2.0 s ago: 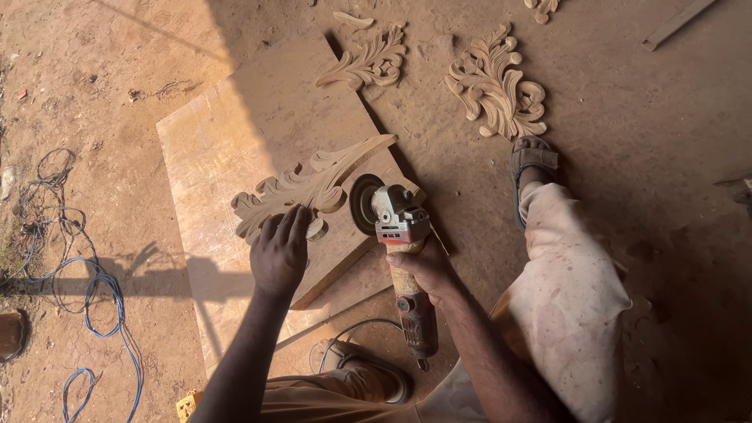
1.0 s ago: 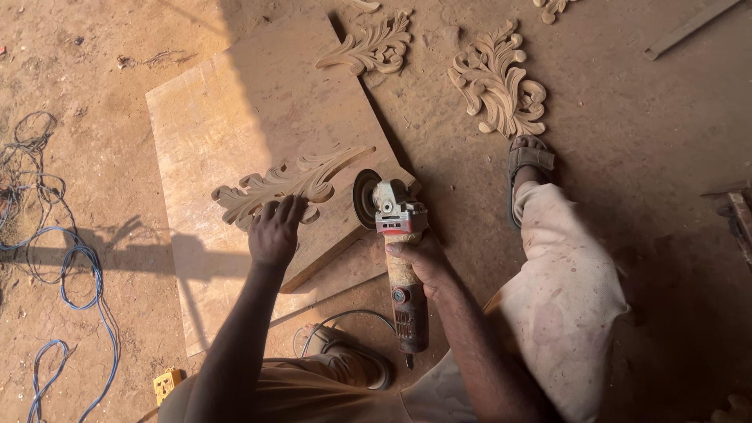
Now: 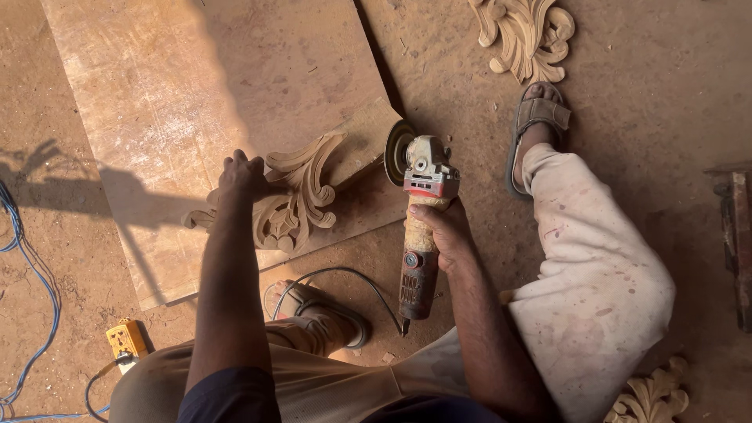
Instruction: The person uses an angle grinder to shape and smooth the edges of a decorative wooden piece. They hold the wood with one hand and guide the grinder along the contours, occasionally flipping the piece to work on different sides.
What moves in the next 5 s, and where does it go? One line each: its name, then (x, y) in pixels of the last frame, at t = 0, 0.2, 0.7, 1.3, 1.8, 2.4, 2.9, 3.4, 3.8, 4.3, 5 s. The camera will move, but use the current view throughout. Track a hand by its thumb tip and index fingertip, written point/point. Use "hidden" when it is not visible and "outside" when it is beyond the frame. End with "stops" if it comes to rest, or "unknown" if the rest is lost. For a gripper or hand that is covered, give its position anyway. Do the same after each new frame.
angle grinder: (424, 211) (421, 209) (410, 210) (384, 225) (384, 227) (391, 216) (403, 215) (425, 210) (418, 200) (422, 203) (407, 216)
carved wooden leaf ornament: (282, 197) (278, 200) (218, 174) (216, 184) (229, 183) (257, 187) (268, 171) (269, 195) (275, 177) (263, 188) (290, 183)
left hand: (293, 198)/(260, 179) (287, 194)/(250, 181) (214, 185)/(169, 207) (222, 188)/(172, 202) (224, 192)/(177, 213) (262, 190)/(218, 212) (249, 188)/(200, 195) (265, 184)/(237, 167) (302, 214)/(289, 183) (226, 203)/(242, 193) (267, 187)/(276, 180)
right hand: (415, 211)/(418, 192) (410, 208)/(413, 189) (397, 207)/(401, 184) (373, 224)/(368, 196) (370, 229)/(366, 199) (375, 226)/(397, 189) (388, 214)/(389, 193) (408, 209)/(414, 185) (403, 198)/(410, 173) (405, 197)/(409, 181) (392, 213)/(399, 198)

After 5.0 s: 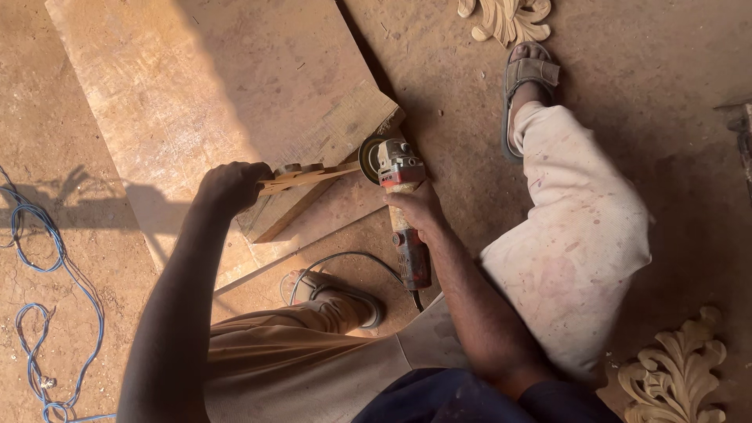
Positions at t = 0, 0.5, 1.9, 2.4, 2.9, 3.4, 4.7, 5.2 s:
angle grinder: (402, 202) (384, 208) (384, 206) (391, 202) (404, 195) (395, 193) (409, 187) (438, 183)
left hand: (264, 184)/(272, 177) (289, 186)/(279, 179) (294, 186)/(282, 183) (295, 182)/(287, 182) (300, 182)/(292, 179) stops
right hand: (387, 200)/(393, 185) (368, 210)/(386, 186) (366, 209)/(374, 192) (375, 208)/(391, 187) (387, 207)/(413, 176) (376, 201)/(385, 176) (392, 199)/(417, 169) (416, 185)/(439, 165)

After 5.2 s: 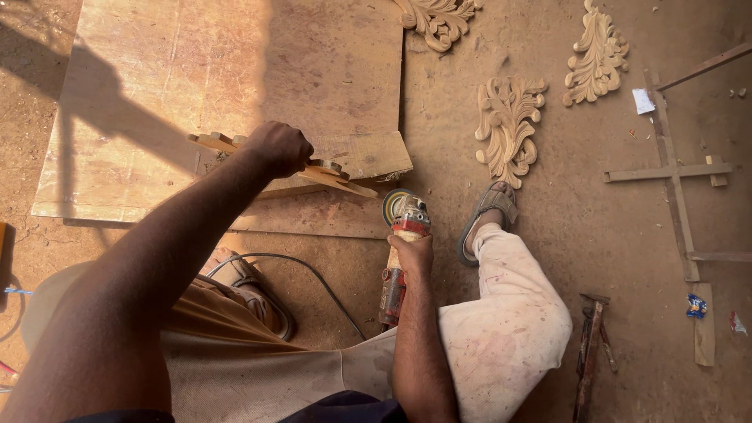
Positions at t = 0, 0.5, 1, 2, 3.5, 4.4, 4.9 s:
angle grinder: (405, 244) (397, 244) (392, 247) (391, 239) stops
carved wooden leaf ornament: (286, 162) (292, 161) (289, 162) (278, 151) (276, 119) (267, 146) (271, 146)
left hand: (303, 167)/(298, 160) (303, 163)/(297, 154) (302, 163)/(294, 154) (239, 164)/(242, 154) (258, 183)/(255, 170) (256, 220)/(247, 210) (254, 168)/(265, 151)
right hand: (390, 236)/(412, 231) (384, 235)/(396, 228) (385, 233)/(391, 228) (386, 224)/(392, 216) (386, 220)/(392, 211) (397, 215)/(404, 208) (392, 219)/(400, 209)

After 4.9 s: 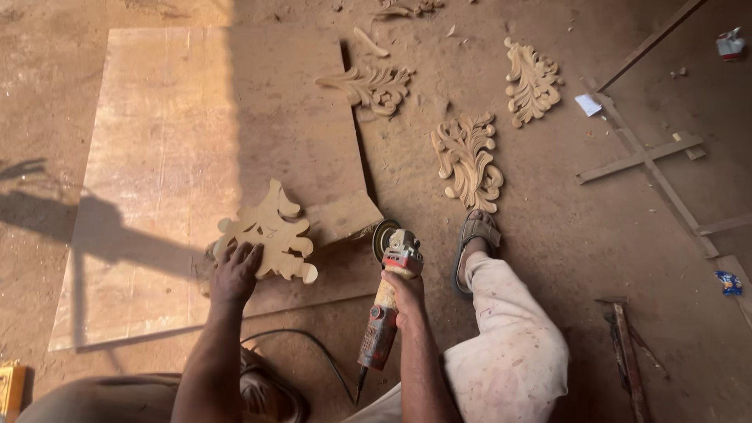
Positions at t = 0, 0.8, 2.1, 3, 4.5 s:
angle grinder: (391, 288) (386, 295) (354, 296) (360, 296) (363, 303)
carved wooden leaf ornament: (268, 235) (230, 256) (247, 265) (246, 268) (256, 268)
left hand: (255, 257)/(262, 240) (280, 240)/(270, 233) (272, 261)/(266, 263) (271, 265)/(267, 265) (267, 265)/(262, 268)
right hand: (384, 271)/(390, 260) (377, 281)/(383, 271) (340, 299)/(366, 283) (348, 299)/(375, 284) (353, 299)/(363, 288)

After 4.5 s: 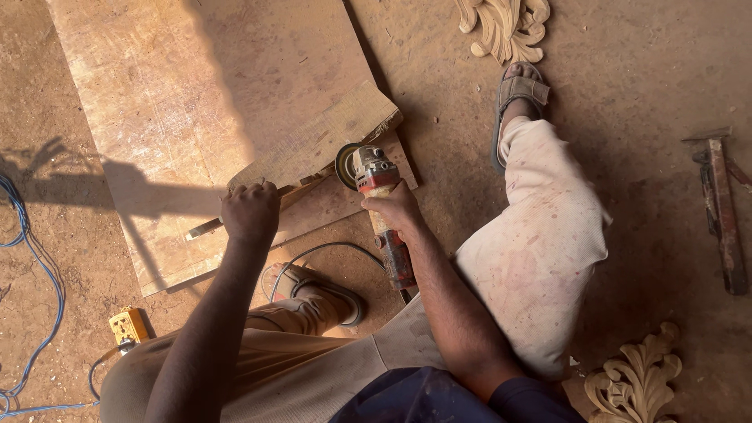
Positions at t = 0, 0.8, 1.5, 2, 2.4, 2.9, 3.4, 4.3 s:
angle grinder: (380, 204) (359, 199) (388, 191) (385, 187) (382, 186) (380, 189) (380, 188) (383, 155)
carved wooden leaf ornament: (264, 200) (263, 205) (270, 193) (270, 199) (272, 195) (275, 198) (271, 201) (239, 155)
left hand: (268, 196)/(264, 201) (272, 199)/(270, 199) (265, 196)/(262, 201) (282, 192)/(281, 195) (277, 193)/(274, 197) (276, 195)/(275, 198) (292, 195)/(287, 202) (305, 147)/(302, 134)
right hand: (366, 205)/(377, 188) (350, 213)/(373, 184) (375, 198)/(399, 172) (374, 203)/(400, 178) (374, 202)/(400, 175) (371, 204)/(395, 180) (369, 202)/(397, 176) (377, 175)/(400, 148)

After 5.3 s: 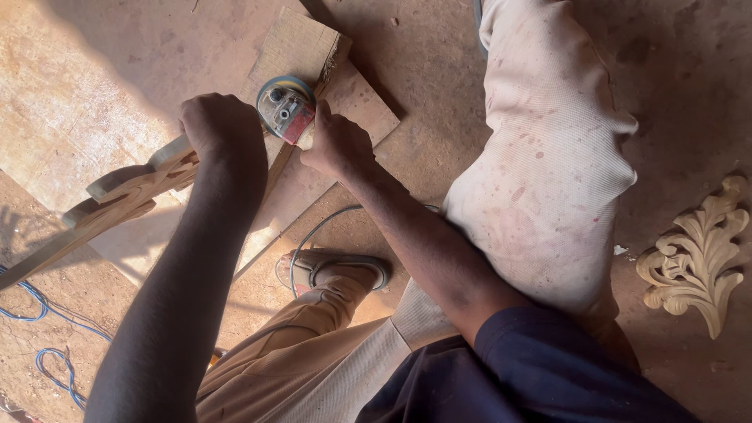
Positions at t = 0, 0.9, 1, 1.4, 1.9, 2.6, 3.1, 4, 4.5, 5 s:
angle grinder: (304, 133) (321, 123) (319, 125) (306, 117) (304, 105) (294, 125) (294, 126) (275, 161) (300, 138) (361, 76)
carved wooden leaf ornament: (147, 184) (188, 201) (172, 194) (165, 180) (154, 173) (108, 177) (110, 171) (113, 165) (99, 144) (40, 162)
left hand: (233, 146)/(227, 136) (178, 204)/(163, 212) (161, 201)/(145, 211) (169, 193)/(153, 202) (159, 188)/(148, 209) (120, 189)/(110, 192) (123, 186)/(116, 190) (134, 182)/(126, 183) (108, 180)/(95, 180) (39, 221)/(35, 205)
right hand: (312, 156)/(323, 113) (320, 151)/(338, 100) (314, 148)/(332, 95) (302, 147)/(323, 78) (298, 137)/(317, 82) (287, 160)/(305, 90) (280, 163)/(297, 89) (264, 194)/(267, 120) (279, 168)/(261, 96) (354, 75)/(336, 30)

